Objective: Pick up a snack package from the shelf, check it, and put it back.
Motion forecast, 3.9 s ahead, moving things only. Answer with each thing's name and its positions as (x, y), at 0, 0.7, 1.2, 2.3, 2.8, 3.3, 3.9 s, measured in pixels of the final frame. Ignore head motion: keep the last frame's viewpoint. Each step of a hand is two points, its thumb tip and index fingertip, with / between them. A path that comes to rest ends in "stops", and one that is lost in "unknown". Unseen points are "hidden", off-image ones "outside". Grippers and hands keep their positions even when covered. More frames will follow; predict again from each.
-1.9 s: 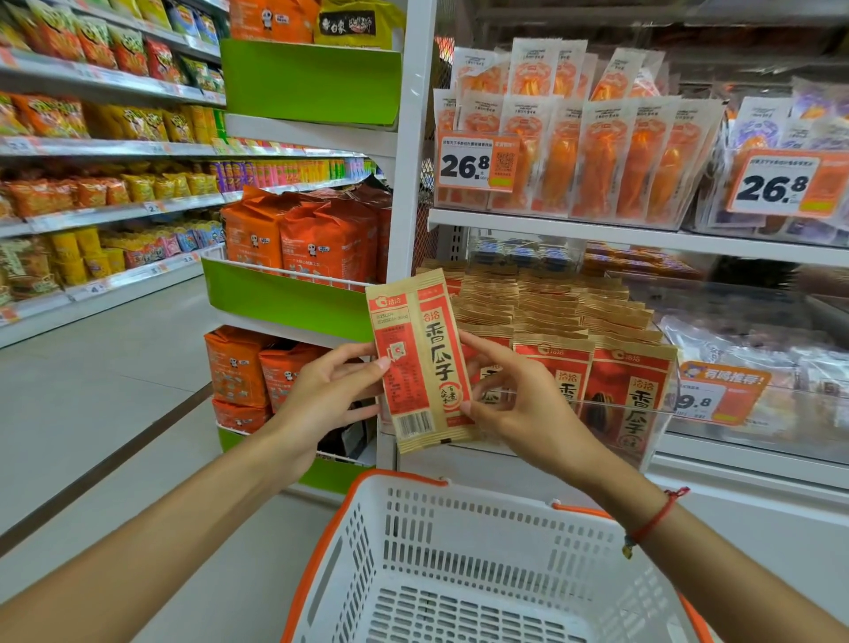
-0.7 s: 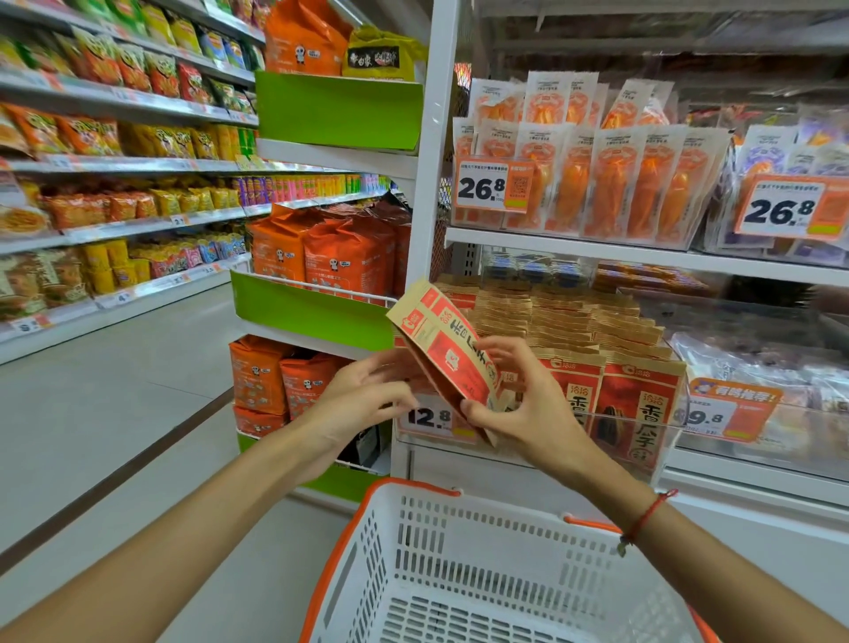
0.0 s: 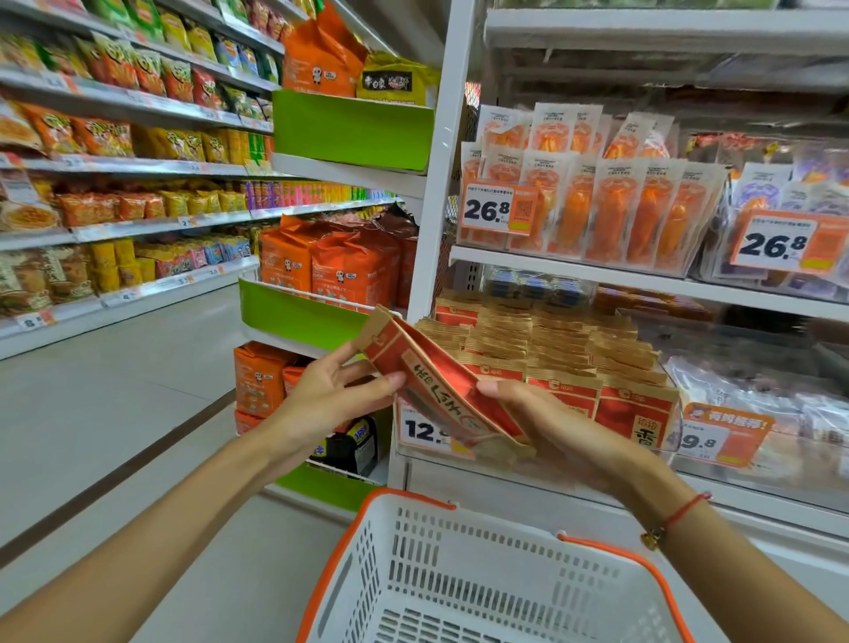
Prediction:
red and tan sunflower seed packet: (444, 387) (448, 269) (449, 288) (451, 321) hidden hidden hidden
red and tan sunflower seed packet: hidden hidden hidden hidden hidden (455, 309) (454, 280)
left hand: (401, 382)/(398, 339) (431, 271)/(425, 255) (425, 277)/(425, 262) (433, 308)/(444, 306) (430, 310)/(442, 325) (431, 309)/(444, 304) (441, 292)/(418, 260)
right hand: (470, 384)/(443, 399) (466, 268)/(467, 252) (465, 282)/(471, 282) (463, 321)/(456, 320) (472, 304)/(473, 302) (467, 295)/(469, 296) (475, 252)/(475, 250)

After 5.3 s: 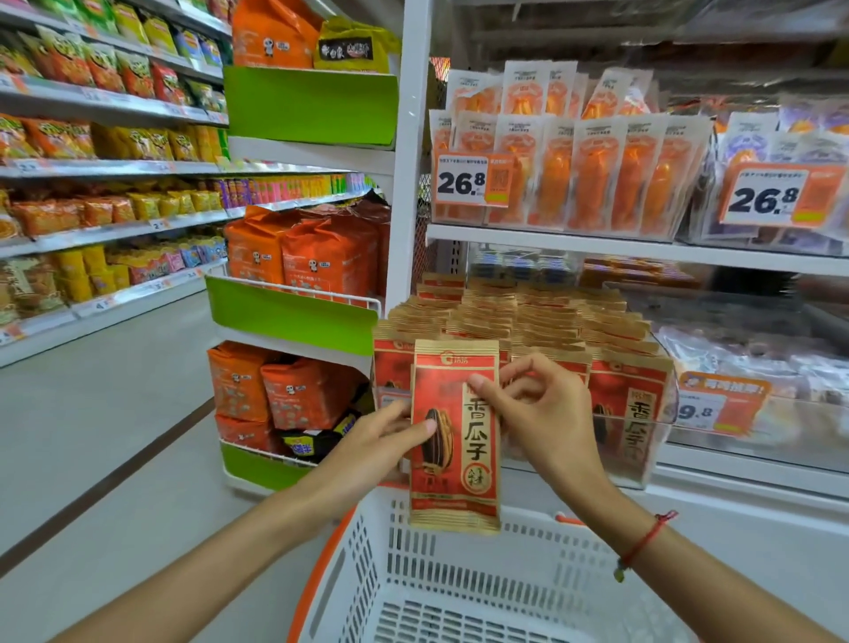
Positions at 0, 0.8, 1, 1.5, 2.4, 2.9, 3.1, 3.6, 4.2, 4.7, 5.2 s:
red and tan sunflower seed packet: (455, 435) (412, 387) (420, 395) (452, 391) (445, 435) (445, 440) (456, 469) (446, 448) (421, 396) (451, 398) (440, 397)
left hand: (436, 417)/(446, 401) (391, 388)/(392, 377) (401, 391)/(398, 385) (394, 354)/(416, 374) (428, 410)/(439, 390) (428, 412)/(439, 394) (437, 422)/(443, 410) (422, 408)/(425, 397) (392, 378)/(391, 373) (433, 354)/(430, 369) (407, 380)/(415, 360)
right hand: (471, 376)/(497, 384) (454, 419)/(445, 363) (441, 419)/(452, 353) (449, 422)/(442, 375) (470, 380)/(465, 369) (473, 382)/(462, 376) (481, 374)/(467, 388) (465, 387)/(459, 392) (430, 424)/(457, 370) (443, 406)/(459, 373) (473, 401)/(434, 409)

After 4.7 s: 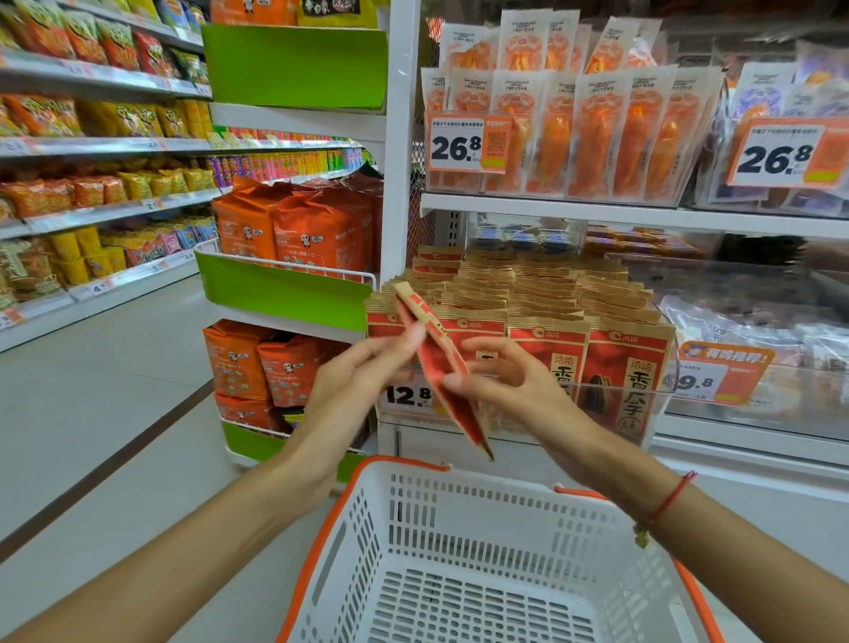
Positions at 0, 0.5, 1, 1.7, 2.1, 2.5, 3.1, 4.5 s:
red and tan sunflower seed packet: (444, 370) (434, 369) (394, 235) (408, 222) (415, 228) (433, 251) (432, 268) hidden
left hand: (424, 324)/(422, 340) (399, 351)/(407, 332) (361, 239)/(361, 212) (387, 228)/(387, 222) (375, 208)/(376, 206) (410, 226)/(407, 225) (412, 249)/(419, 234) (422, 263)/(424, 258)
right hand: (436, 377)/(453, 345) (466, 372)/(427, 381) (457, 219)/(439, 222) (425, 220)/(427, 199) (436, 227)/(439, 218) (444, 246)/(449, 236) (448, 248)/(432, 243) (442, 251)/(436, 262)

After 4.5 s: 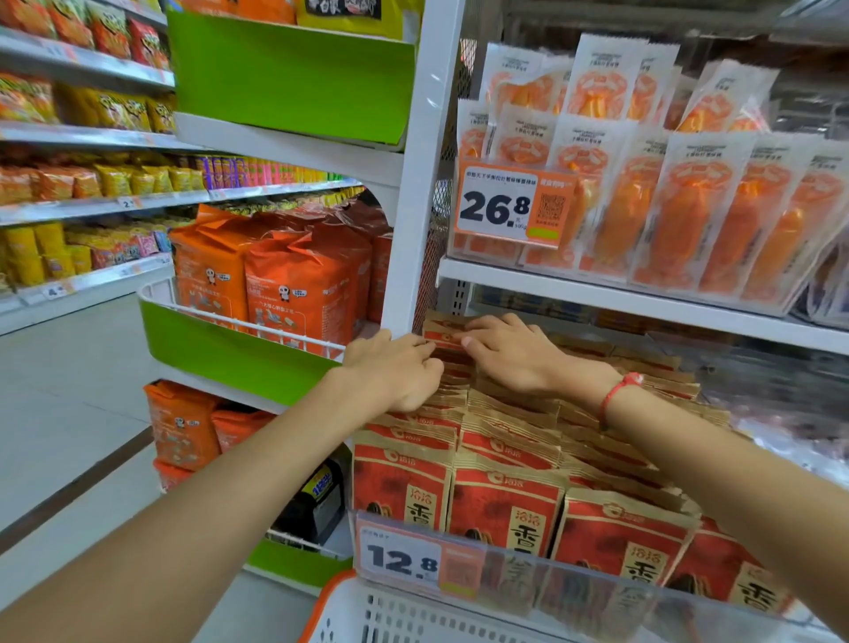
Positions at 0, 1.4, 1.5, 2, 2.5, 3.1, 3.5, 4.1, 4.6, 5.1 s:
red and tan sunflower seed packet: hidden (446, 338) (446, 337) (466, 319) (482, 437) (482, 613) (501, 626) (438, 532) (467, 533) (496, 578)
left hand: (435, 349)/(436, 333) (431, 353)/(429, 344) (431, 353)/(430, 342) (419, 342)/(406, 311) (447, 426)/(452, 378) (441, 580)/(440, 544) (462, 603)/(461, 565) (396, 527)/(388, 484) (420, 535)/(419, 485) outside/(481, 550)
right hand: (461, 333)/(450, 338) (465, 332)/(455, 332) (466, 329)/(454, 327) (508, 283)/(499, 277) (543, 290)/(534, 304) (485, 584)/(544, 541) (564, 528)/(569, 560) (489, 610)/(492, 501) (498, 617)/(530, 482) (480, 635)/(517, 578)

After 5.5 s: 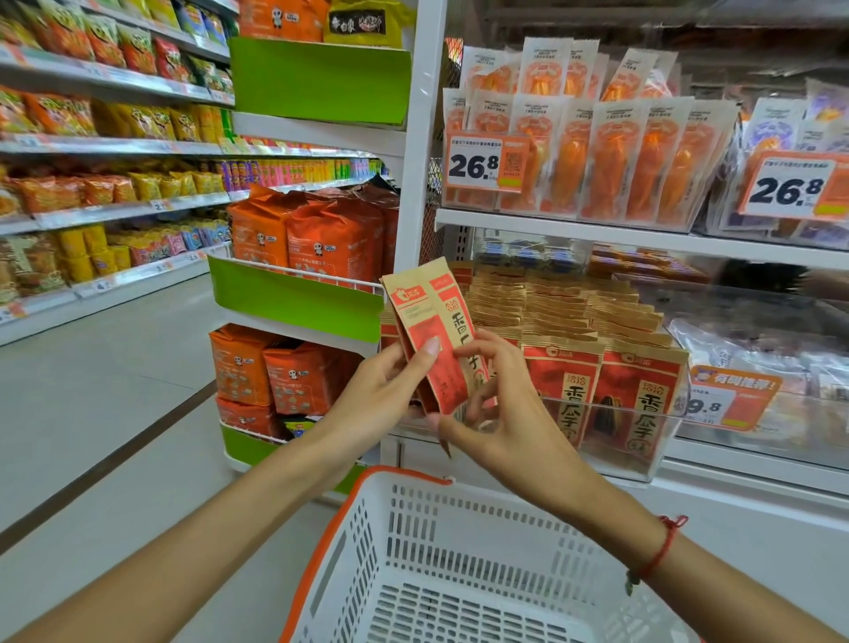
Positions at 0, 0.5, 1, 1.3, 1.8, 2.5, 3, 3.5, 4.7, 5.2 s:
red and tan sunflower seed packet: (436, 339) (459, 392) (482, 408) (481, 405) (439, 347) (468, 342) (471, 357) (469, 237) (453, 275) hidden
left hand: (441, 341)/(458, 329) (442, 359)/(445, 350) (456, 377)/(459, 362) (453, 377)/(458, 360) (410, 339)/(405, 321) (466, 347)/(457, 330) (438, 342)/(445, 325) (449, 225)/(441, 196) (438, 262)/(447, 235) (451, 275)/(437, 275)
right hand: (425, 419)/(452, 347) (443, 396)/(497, 341) (508, 345)/(526, 359) (508, 343)/(524, 355) (472, 386)/(478, 314) (463, 396)/(490, 305) (513, 366)/(461, 362) (488, 216)/(488, 192) (461, 265)/(458, 259) (458, 270)/(451, 269)

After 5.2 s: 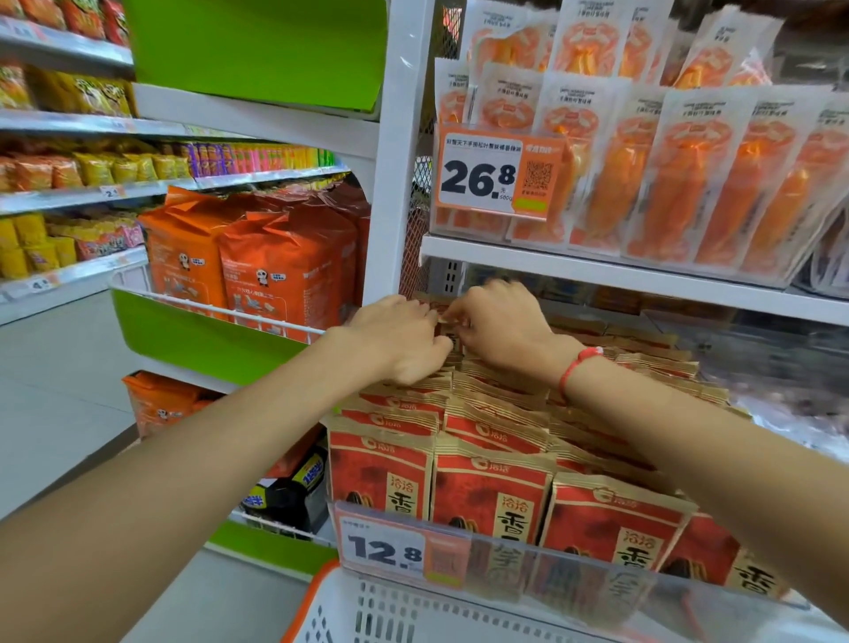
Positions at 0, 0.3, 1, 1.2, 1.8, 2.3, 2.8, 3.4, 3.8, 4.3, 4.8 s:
red and tan sunflower seed packet: hidden hidden hidden hidden (438, 326) (443, 322) (448, 324) (482, 392) outside outside (464, 616)
left hand: (442, 328)/(422, 320) (435, 331)/(430, 295) (436, 340)/(431, 343) (436, 340)/(424, 350) (422, 335)/(421, 349) (423, 333)/(418, 351) (428, 338)/(405, 289) (457, 372)/(459, 337) (438, 619)/(460, 595) (426, 621)/(420, 582) (401, 568)/(409, 545)
right hand: (451, 317)/(441, 312) (451, 314)/(443, 308) (462, 311)/(438, 305) (455, 321)/(449, 292) (459, 318)/(457, 310) (469, 306)/(458, 302) (496, 312)/(479, 295) (571, 367)/(559, 317) (496, 591)/(528, 581) (537, 555)/(527, 583) (498, 575)/(516, 526)

